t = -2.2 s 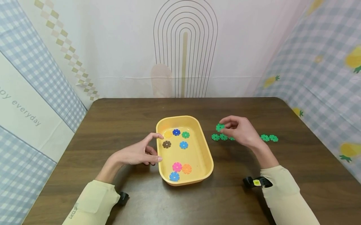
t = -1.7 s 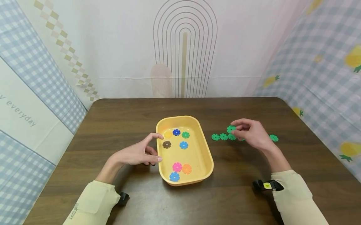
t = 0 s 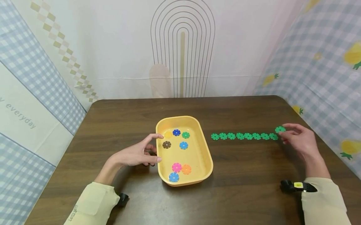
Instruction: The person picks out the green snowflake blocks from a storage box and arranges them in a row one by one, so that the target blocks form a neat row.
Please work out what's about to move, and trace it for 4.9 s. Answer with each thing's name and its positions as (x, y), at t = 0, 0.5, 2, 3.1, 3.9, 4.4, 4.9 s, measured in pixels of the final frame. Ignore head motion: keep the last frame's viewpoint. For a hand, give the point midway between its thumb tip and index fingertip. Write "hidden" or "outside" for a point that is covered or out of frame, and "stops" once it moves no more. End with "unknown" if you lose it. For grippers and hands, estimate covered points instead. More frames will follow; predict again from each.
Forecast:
green snowflake block: (280, 130) (283, 133) (282, 137) stops
right hand: (280, 130) (285, 132) (288, 134) (221, 116) (191, 127) (188, 131) (186, 134)

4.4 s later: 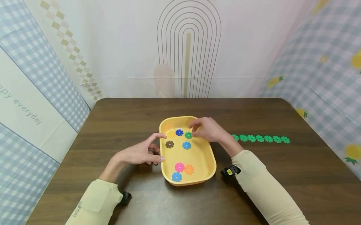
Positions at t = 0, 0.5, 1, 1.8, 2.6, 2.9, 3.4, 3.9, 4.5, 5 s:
green snowflake block: (188, 135) (188, 135) (189, 135) (189, 137) (189, 136) (189, 137) (190, 135) (194, 129) (198, 123) (209, 122)
right hand: (192, 131) (189, 134) (188, 135) (190, 137) (191, 136) (191, 136) (191, 132) (195, 128) (200, 121) (211, 121)

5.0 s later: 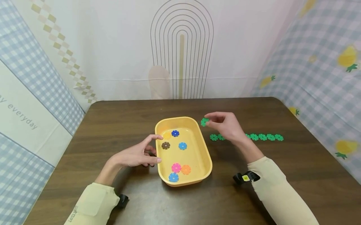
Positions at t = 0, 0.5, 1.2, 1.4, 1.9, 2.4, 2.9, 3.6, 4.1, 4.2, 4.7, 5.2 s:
green snowflake block: (205, 122) (212, 124) (228, 126) (232, 127) (240, 128) (264, 127) (284, 130) (290, 136) (289, 136) (289, 137) stops
right hand: (206, 121) (214, 123) (230, 125) (234, 125) (243, 127) (266, 126) (284, 130) (292, 135) (291, 136) (290, 135) (290, 136) (291, 133)

